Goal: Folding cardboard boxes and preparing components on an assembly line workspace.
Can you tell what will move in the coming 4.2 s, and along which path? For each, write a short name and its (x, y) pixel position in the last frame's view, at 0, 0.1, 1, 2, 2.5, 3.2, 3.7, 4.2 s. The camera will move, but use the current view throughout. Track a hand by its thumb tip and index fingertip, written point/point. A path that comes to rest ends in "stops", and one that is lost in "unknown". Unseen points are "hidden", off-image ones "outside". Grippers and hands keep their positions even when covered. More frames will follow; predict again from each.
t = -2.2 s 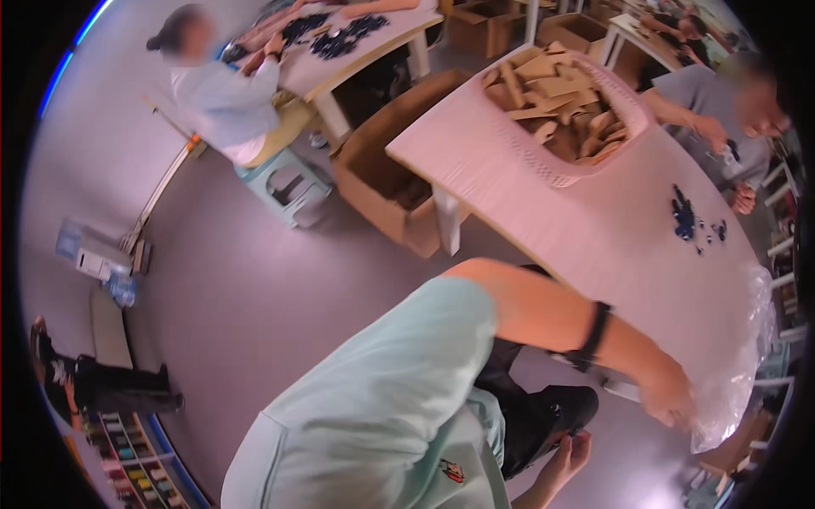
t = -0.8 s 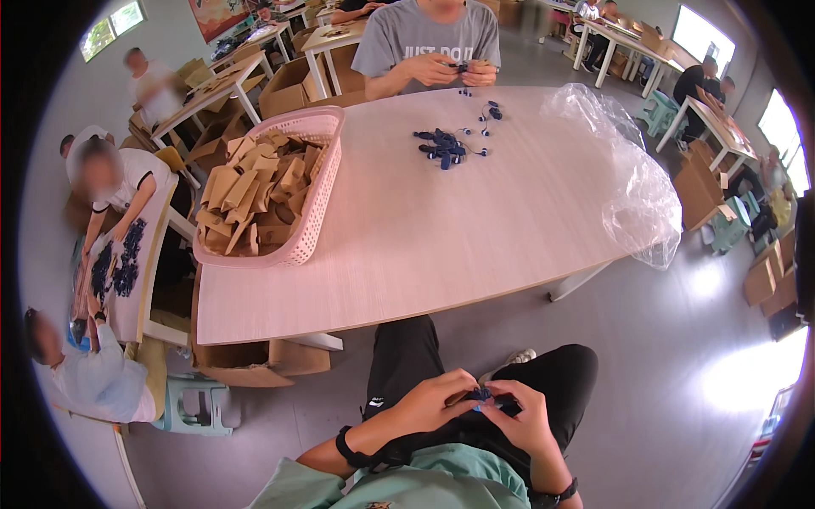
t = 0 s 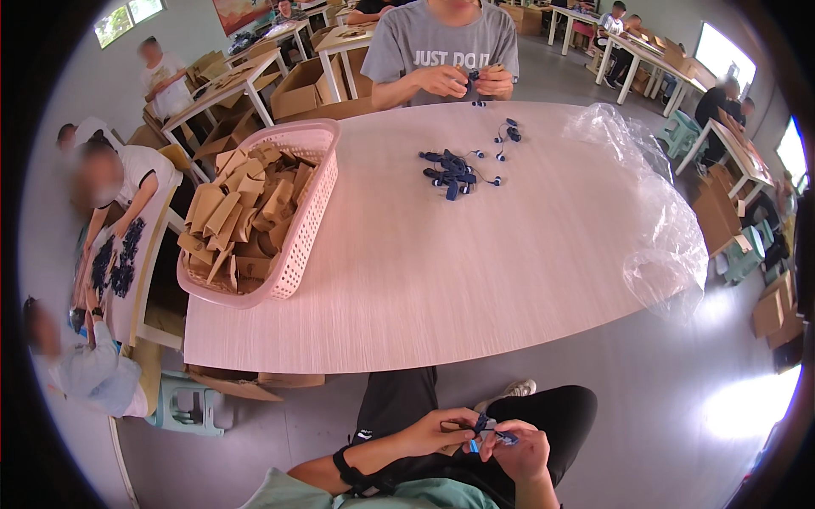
bundled dark blue earphones: (490, 429) (490, 427) (471, 434) (463, 453) (460, 469) (470, 428) (484, 431) (486, 434)
small brown cardboard pillow box: (452, 440) (451, 439) (438, 441) (438, 463) (443, 470) (439, 434) (448, 436) (450, 438)
left hand: (471, 437)/(482, 429) (469, 435)/(480, 427) (459, 436)/(469, 426) (457, 454)/(468, 447) (457, 470)/(464, 466) (460, 434)/(468, 426) (469, 439)/(479, 427) (472, 444)/(477, 432)
right hand: (515, 437)/(503, 428) (518, 435)/(505, 423) (475, 443)/(483, 442) (480, 481)/(506, 467) unknown

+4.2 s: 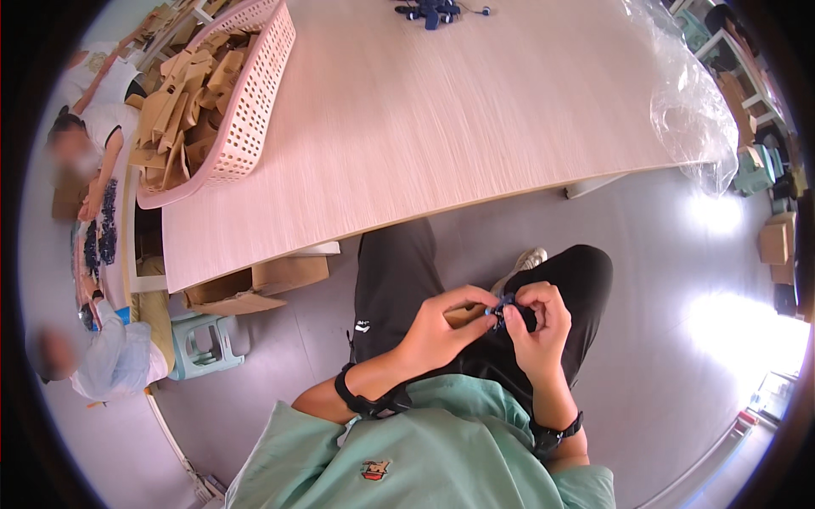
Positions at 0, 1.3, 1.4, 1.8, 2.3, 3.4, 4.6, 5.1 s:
bundled dark blue earphones: (506, 307) (547, 316) (537, 319) (540, 305) (539, 306) (523, 310) stops
small brown cardboard pillow box: (463, 314) (474, 313) (480, 322) (473, 340) (473, 337) (470, 342) (462, 325) (462, 321)
left hand: (490, 321)/(495, 305) (490, 316)/(505, 307) (499, 329)/(516, 317) (495, 341)/(515, 328) (497, 334)/(509, 321) (481, 322)/(499, 318) (485, 325)/(496, 307) (488, 322)/(494, 300)
right hand: (504, 309)/(520, 301) (581, 297)/(539, 304) (571, 302)/(529, 309) (575, 282)/(531, 292) (571, 287)/(529, 292) (554, 292)/(512, 300) (553, 292)/(515, 296) (550, 297)/(515, 297)

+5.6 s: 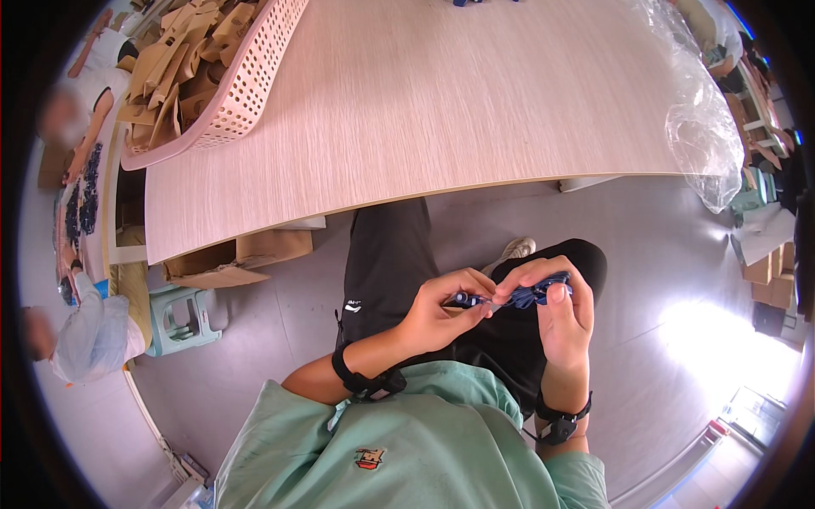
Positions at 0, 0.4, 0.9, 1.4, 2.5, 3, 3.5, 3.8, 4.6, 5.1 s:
bundled dark blue earphones: (528, 295) (514, 295) (510, 305) (505, 318) (501, 328) (505, 312) (504, 306) (524, 304) hidden hidden
small brown cardboard pillow box: (457, 307) (457, 304) (459, 308) (461, 315) (470, 315) (478, 317) (481, 317) (490, 313) (478, 308) (468, 300)
left hand: (486, 308)/(492, 298) (481, 305)/(494, 298) (487, 310)/(494, 296) (483, 315)/(498, 303) (498, 325)/(509, 274) (501, 323)/(512, 257) (501, 330)/(509, 245) (505, 326)/(516, 281) (507, 325)/(504, 322) (493, 319)/(496, 301)
right hand: (558, 285)/(524, 282) (527, 286)/(508, 278) (501, 306)/(491, 298) (493, 321)/(489, 309) (484, 334)/(488, 316) (489, 325)/(487, 309) (492, 312)/(485, 301) (513, 305)/(501, 294) (491, 311)/(477, 285) (482, 308)/(485, 291)

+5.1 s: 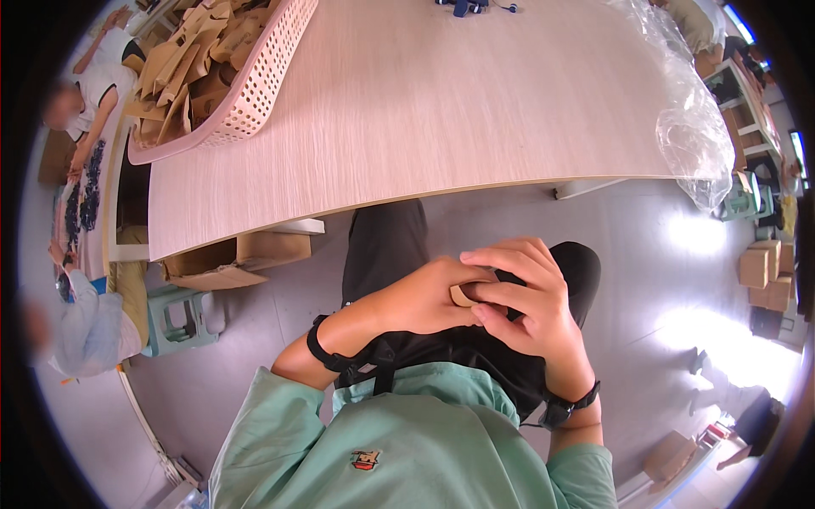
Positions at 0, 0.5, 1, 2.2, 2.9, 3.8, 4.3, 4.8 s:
small brown cardboard pillow box: (465, 296) (470, 219) (460, 178) (475, 204) (475, 153) (482, 113) (484, 116) (472, 150)
left hand: (489, 316)/(493, 299) (496, 228)/(509, 205) (448, 139)/(468, 125) (469, 165)/(494, 155) (470, 173)/(477, 102) (471, 117)/(485, 96) (464, 113)/(493, 98) (484, 170)/(476, 127)
right hand: (479, 304)/(482, 287) (495, 224)/(505, 196) (469, 221)/(478, 194) (486, 237)/(483, 211) (476, 198)/(495, 150) (492, 107)/(492, 98) (502, 114)/(494, 102) (513, 189)/(532, 133)

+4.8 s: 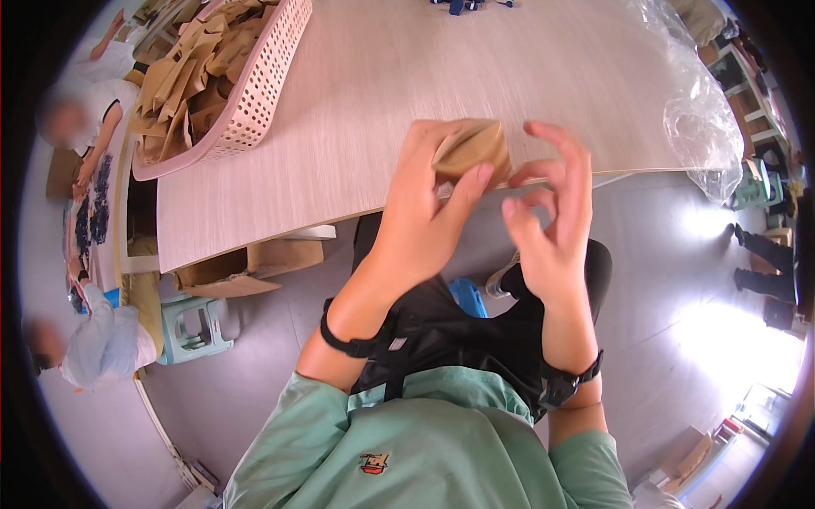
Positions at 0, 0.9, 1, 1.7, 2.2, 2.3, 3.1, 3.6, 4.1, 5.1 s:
small brown cardboard pillow box: (474, 153) (518, 296) (518, 296) (491, 324) (469, 333) (466, 335) (487, 319) (491, 291) (486, 296) (486, 323)
left hand: (487, 173)/(477, 128) (494, 281)/(501, 279) (493, 283)/(501, 280) (469, 319)/(469, 322) (431, 334)/(433, 334) (428, 335)/(429, 336) (488, 340)/(519, 284) (481, 309)/(504, 259) (478, 267)/(510, 282) (494, 319)/(510, 296)
right hand: (518, 191)/(535, 132) (488, 308)/(484, 248) (488, 307)/(483, 249) (460, 339)/(453, 304) (465, 357)/(437, 328) (465, 363)/(448, 347) (490, 303)/(476, 257) (519, 287)/(516, 284) (517, 283)/(514, 245) (513, 311)/(519, 306)

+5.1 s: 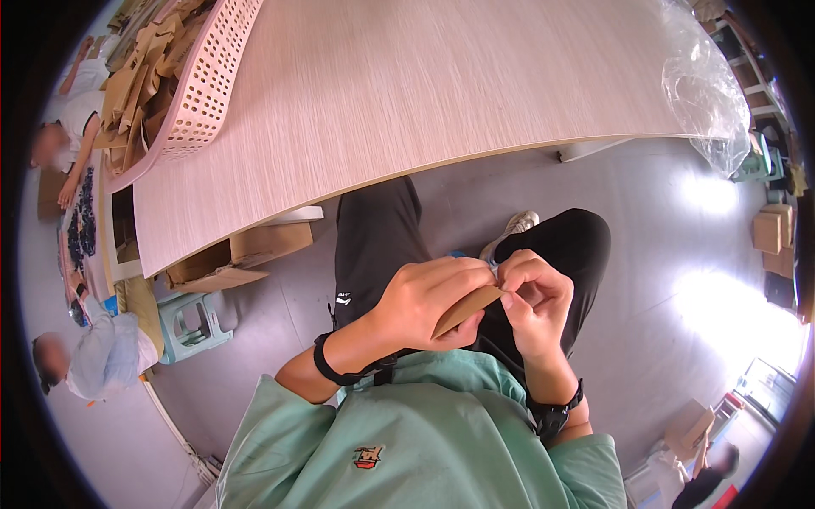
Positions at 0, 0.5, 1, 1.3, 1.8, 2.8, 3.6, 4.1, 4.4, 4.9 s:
small brown cardboard pillow box: (466, 309) (450, 292) (422, 265) (425, 246) (460, 255) (471, 306) (463, 298) (468, 291) (472, 286) (454, 291)
left hand: (476, 304)/(491, 281) (466, 292)/(471, 269) (411, 237)/(451, 256) (400, 220)/(455, 221) (482, 279)/(471, 215) (481, 324)/(481, 296) (466, 304)/(474, 282) (480, 306)/(489, 278) (472, 300)/(479, 281) (461, 310)/(472, 281)
right hand: (497, 295)/(503, 290) (482, 286)/(489, 281) (473, 282)/(474, 282) (475, 281)/(484, 270) (471, 286)/(480, 251) (495, 286)/(505, 255) (479, 311)/(491, 298) (483, 299)/(488, 288) (483, 298)/(485, 291) (490, 292)/(495, 289)

